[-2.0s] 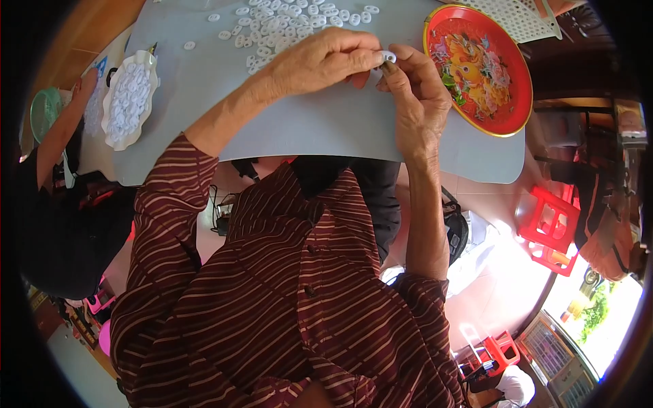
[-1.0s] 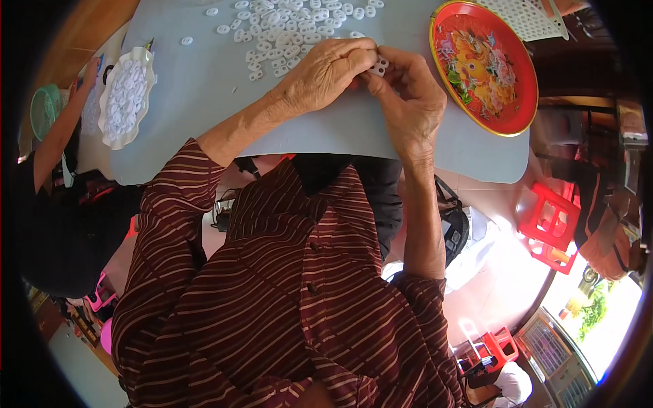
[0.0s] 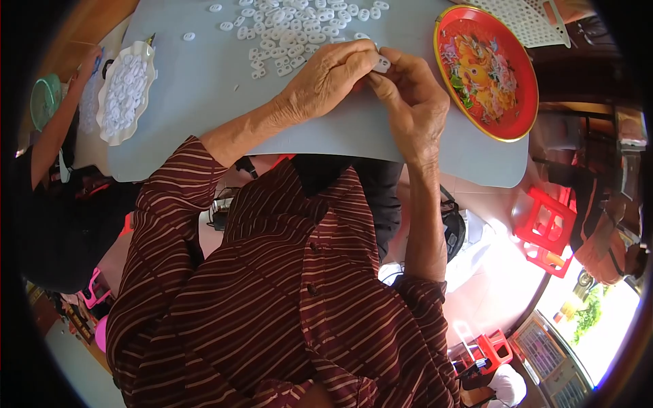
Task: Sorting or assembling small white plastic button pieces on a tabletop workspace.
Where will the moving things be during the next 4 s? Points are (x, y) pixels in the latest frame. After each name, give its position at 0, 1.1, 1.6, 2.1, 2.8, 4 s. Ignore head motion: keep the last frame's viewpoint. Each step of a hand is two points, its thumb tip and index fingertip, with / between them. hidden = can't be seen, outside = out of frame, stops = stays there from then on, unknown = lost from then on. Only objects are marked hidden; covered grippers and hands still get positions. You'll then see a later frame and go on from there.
white plastic button base: hidden hidden hidden hidden (315, 65) (360, 71)
left hand: (374, 55)/(365, 68) (396, 100)/(389, 101) (399, 99)/(389, 102) (399, 133)/(387, 122) (395, 163)/(387, 150) (359, 77)/(354, 74)
right hand: (374, 74)/(384, 59) (356, 25)/(344, 21) (343, 30)/(337, 26) (314, 63)/(308, 60) (322, 69)/(320, 61) (366, 77)/(367, 62)

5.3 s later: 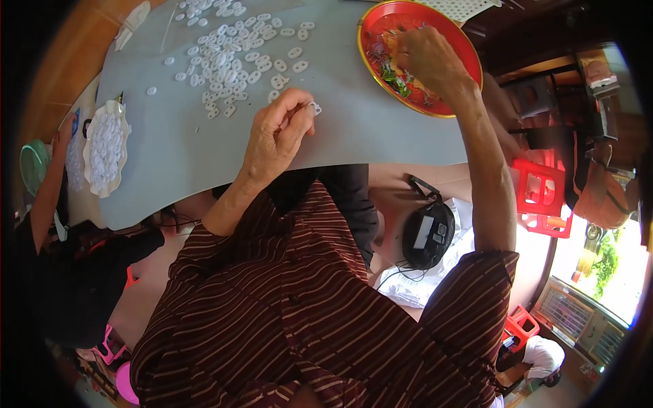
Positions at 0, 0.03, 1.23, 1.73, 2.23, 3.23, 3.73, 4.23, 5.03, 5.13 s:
left hand: (308, 110)/(308, 112) (310, 110)/(310, 112) (304, 105)/(304, 111) (305, 102)/(306, 107) (308, 105)/(307, 109) (330, 109)/(327, 102) (329, 110)/(326, 108) (309, 103)/(314, 111) stops
right hand: (401, 50)/(404, 51) (405, 49)/(409, 51) (319, 97)/(315, 89) (323, 95)/(319, 84) (328, 94)/(326, 83) (343, 87)/(345, 106) (342, 95)/(343, 110) (329, 84)/(317, 98) (326, 90)/(322, 102) (327, 91)/(322, 102)

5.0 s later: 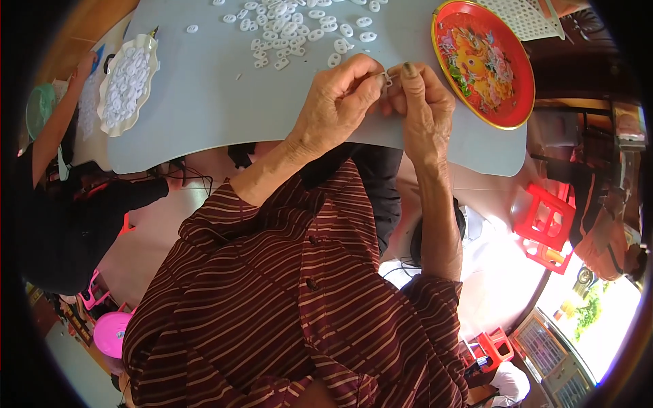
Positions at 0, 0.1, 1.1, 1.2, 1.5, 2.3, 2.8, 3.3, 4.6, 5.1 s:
left hand: (383, 80)/(379, 84) (380, 79)/(377, 82) (277, 50)/(281, 45) (241, 39)/(243, 34) (252, 49)/(255, 43) (459, 29)/(453, 25) outside (356, 28)/(353, 19) (391, 58)/(393, 60) (391, 65)/(392, 63)
right hand: (401, 68)/(390, 79) (402, 69)/(391, 79) (399, 78)/(395, 77) (399, 77)/(394, 75) (395, 79)/(393, 76) (380, 81)/(378, 81) (380, 86)/(378, 79) (389, 77)/(385, 72) (387, 78)/(403, 57) (393, 78)/(404, 61)

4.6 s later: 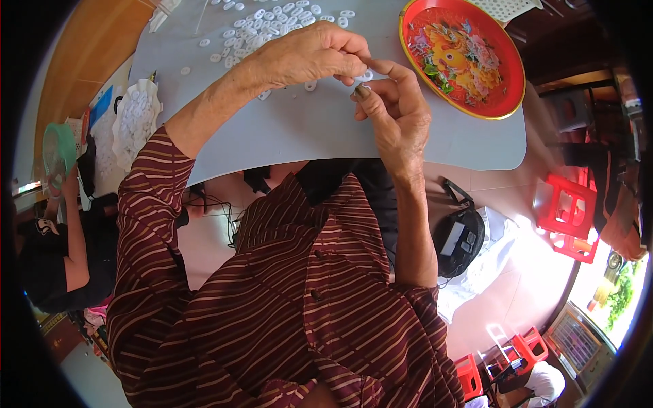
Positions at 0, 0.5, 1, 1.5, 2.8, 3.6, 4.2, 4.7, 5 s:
white plastic button base: hidden hidden (369, 89) (367, 94) (364, 89) (370, 103) (370, 95) (375, 88) (374, 85)
white oval button cap: (364, 75) (372, 81) (371, 79) (371, 85) (368, 81) (369, 85) (371, 89) (376, 84) (376, 81)
left hand: (360, 71)/(366, 72) (362, 78)/(365, 76) (366, 76)/(353, 85) (362, 81)/(353, 85) (360, 75)/(353, 81) (364, 85)/(362, 96) (360, 84)/(358, 93) (365, 81)/(361, 89) (366, 82)/(363, 88)
right hand: (360, 92)/(373, 68) (366, 91)/(375, 71) (362, 92)/(374, 72) (354, 98)/(370, 79) (354, 94)/(367, 75) (376, 90)/(380, 90) (355, 102)/(371, 86) (370, 95)/(382, 78) (373, 91)/(386, 77)

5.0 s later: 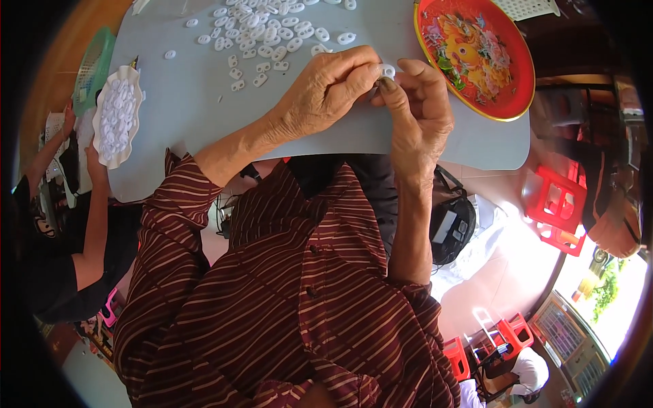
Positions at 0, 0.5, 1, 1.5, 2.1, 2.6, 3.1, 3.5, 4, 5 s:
white plastic button base: (386, 74) (383, 74) (379, 82) (378, 83) (375, 86) (376, 87) (437, 24) hidden hidden hidden
white oval button cap: (388, 70) (384, 70) (382, 76) (380, 78) (376, 83) (377, 84) (438, 20) hidden hidden hidden
left hand: (378, 70)/(372, 76) (376, 63)/(369, 70) (372, 68)/(367, 74) (366, 70)/(365, 73) (367, 76)/(360, 77) (367, 79)/(366, 77) (382, 80)/(375, 97) (390, 118)/(385, 119) (393, 117)/(383, 125) (406, 126)/(399, 130)
right hand: (384, 81)/(399, 67) (378, 81)/(390, 63) (365, 88)/(378, 72) (362, 89)/(379, 78) (363, 91)/(375, 81) (365, 92)/(376, 81) (434, 29)/(434, 26) outside (351, 36)/(346, 32) (298, 15)/(295, 6)

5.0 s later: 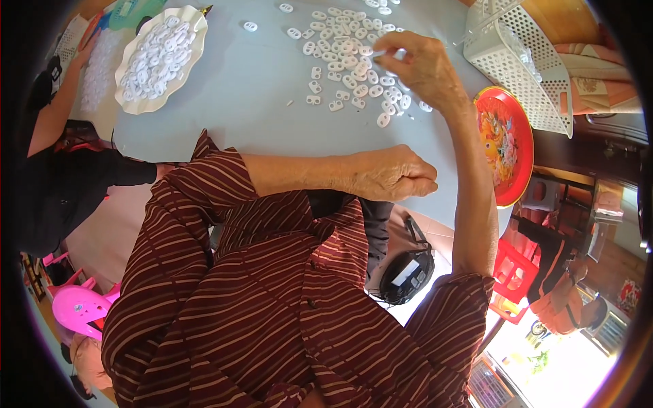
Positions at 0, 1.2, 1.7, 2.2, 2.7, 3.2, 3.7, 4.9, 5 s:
white oval button piece: (377, 54) (293, 95) stops
white plastic button base: (358, 102) (356, 108) (401, 124) (412, 134) (412, 140) (415, 159) stops
left hand: (431, 192)/(420, 191) (418, 212)/(423, 204) (397, 134)/(382, 142) (403, 133)/(399, 137) (406, 142)/(401, 145) (406, 157)/(404, 160) stops
right hand: (383, 61)/(383, 50) (366, 104)/(370, 103) (404, 125)/(400, 125) (411, 133)/(404, 130) (437, 134)/(434, 129) (477, 108)/(476, 101) (484, 113)/(484, 110) (478, 118)/(483, 119) (482, 119)/(486, 119)

